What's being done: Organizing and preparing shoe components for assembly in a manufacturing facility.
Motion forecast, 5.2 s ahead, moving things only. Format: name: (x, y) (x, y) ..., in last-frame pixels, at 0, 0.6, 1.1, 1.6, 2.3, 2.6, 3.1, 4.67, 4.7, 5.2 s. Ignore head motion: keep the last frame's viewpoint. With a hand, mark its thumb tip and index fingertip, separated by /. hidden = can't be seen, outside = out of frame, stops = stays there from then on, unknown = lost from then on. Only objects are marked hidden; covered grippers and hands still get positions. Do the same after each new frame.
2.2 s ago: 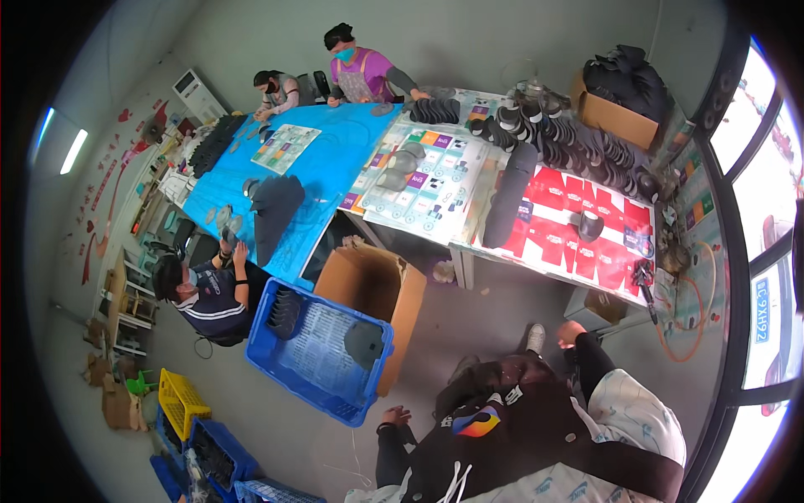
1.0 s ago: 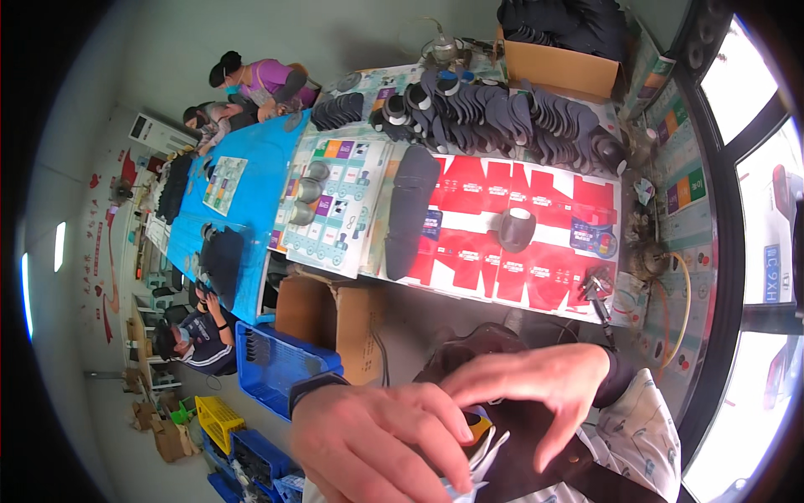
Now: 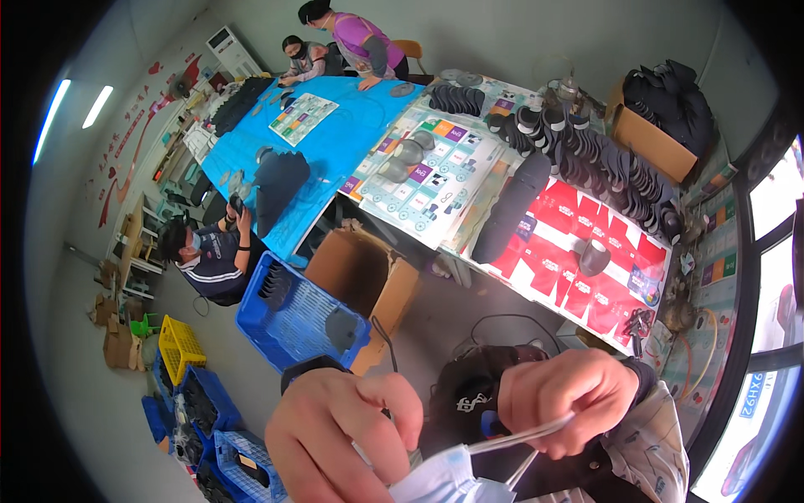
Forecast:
left hand: outside outside outside outside/(395, 496) (403, 422)/(405, 425) (390, 402)/(393, 404) (388, 389)/(389, 390) (394, 393)/(397, 395) stops

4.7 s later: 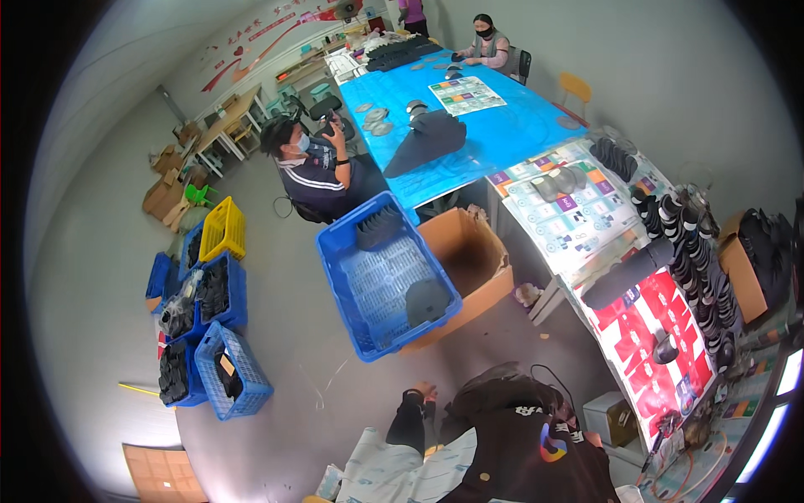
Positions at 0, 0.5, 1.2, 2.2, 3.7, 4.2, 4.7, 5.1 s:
left hand: (437, 383)/(436, 386) (435, 389)/(435, 392) (437, 374)/(439, 386) (535, 325)/(553, 341) (530, 338)/(550, 352) (541, 350)/(554, 351) (525, 336)/(555, 357) (523, 341)/(553, 354)
right hand: (575, 441)/(576, 440) (578, 437)/(580, 440) (584, 422)/(579, 428) (548, 354)/(553, 347) (551, 355)/(556, 360) (547, 356)/(555, 354) (548, 368)/(552, 363) (546, 361)/(553, 357)

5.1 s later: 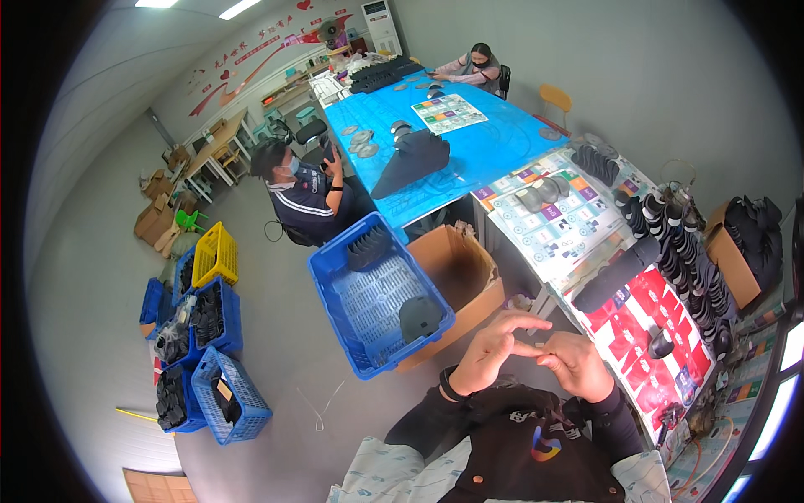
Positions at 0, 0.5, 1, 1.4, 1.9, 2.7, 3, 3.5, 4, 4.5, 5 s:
left hand: (513, 342)/(544, 353) (510, 327)/(544, 350) (509, 324)/(552, 361) (526, 342)/(554, 352) (517, 326)/(559, 367) (511, 323)/(556, 360) (516, 325)/(559, 349) (512, 323)/(555, 353) (508, 320)/(552, 357) (506, 319)/(549, 355) (510, 313)/(547, 320)

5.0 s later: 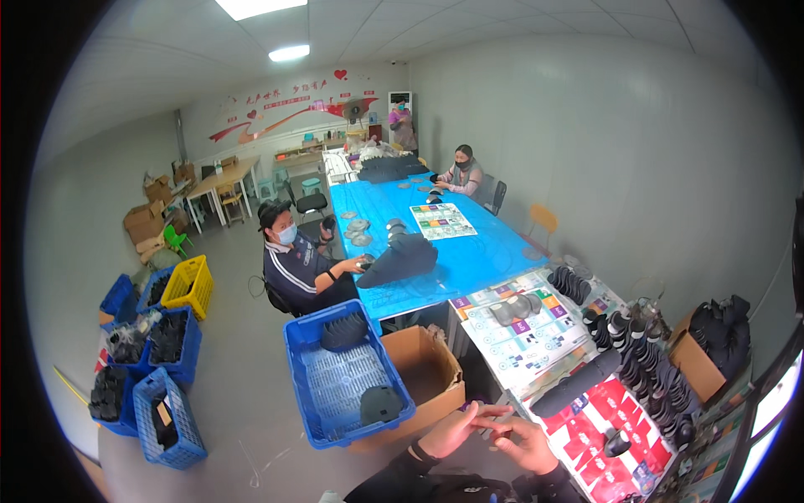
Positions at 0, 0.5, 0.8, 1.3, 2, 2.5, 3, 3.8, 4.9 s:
left hand: (473, 402)/(505, 412) (477, 407)/(506, 435) (474, 404)/(502, 436) (470, 401)/(496, 436) (465, 399)/(493, 428) (464, 401)/(494, 427) (479, 410)/(502, 431) (478, 411)/(500, 431) (446, 418)/(411, 390)
right hand: (498, 437)/(494, 434) (505, 435)/(505, 443) (504, 434)/(500, 439) (500, 435)/(493, 436) (500, 436)/(491, 431) (504, 439)/(493, 433) (504, 433)/(504, 434) (502, 435)/(502, 433) (514, 418)/(518, 398)

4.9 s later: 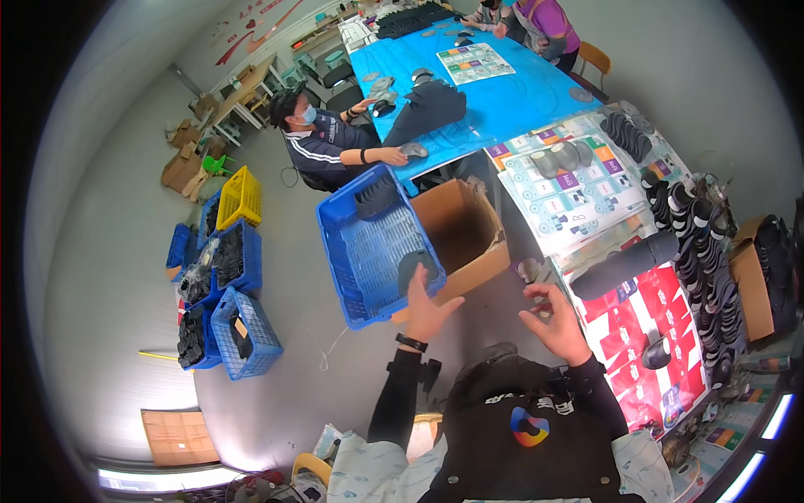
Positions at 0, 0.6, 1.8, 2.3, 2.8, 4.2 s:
stack of dark gray flat fabric pieces: (376, 202) (376, 202) (448, 199) (506, 234) (509, 235) (552, 220)
stack of black oval fabric pieces: hidden hidden (649, 259) (649, 255) (651, 254) (599, 220)
left hand: (459, 300)/(422, 268) (426, 204)/(395, 174) (458, 184)/(462, 182) (522, 204)/(552, 206) (534, 213)/(551, 217) (567, 197)/(577, 200)
right hand: (524, 317)/(531, 291) (527, 276)/(528, 271) (628, 277)/(641, 304) (622, 258)/(646, 280) (621, 259)/(640, 279) (592, 227)/(610, 220)

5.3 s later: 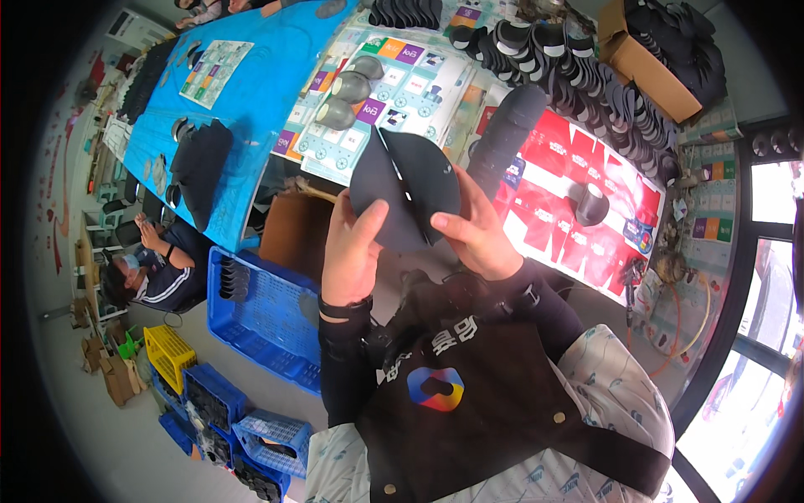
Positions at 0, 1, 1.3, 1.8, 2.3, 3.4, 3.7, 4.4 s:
stack of dark gray flat fabric pieces: (382, 195) (216, 330) (222, 354) (205, 355) (182, 343) (183, 342) (188, 339) (229, 348)
stack of black oval fabric pieces: (425, 179) (213, 313) (216, 347) (196, 343) (170, 331) (171, 331) (176, 328) (210, 295)
left hand: (380, 202)/(378, 177) (217, 339)/(209, 319) (220, 363)/(227, 349) (210, 357)/(200, 359) (187, 347)/(178, 345) (185, 347)/(181, 345) (190, 346)/(186, 343) (229, 355)/(229, 349)
right hand: (432, 220)/(427, 163) (233, 331)/(215, 287) (224, 354)/(222, 331) (220, 350)/(190, 324) (197, 341)/(167, 312) (195, 341)/(172, 313) (199, 338)/(177, 312) (228, 305)/(217, 279)

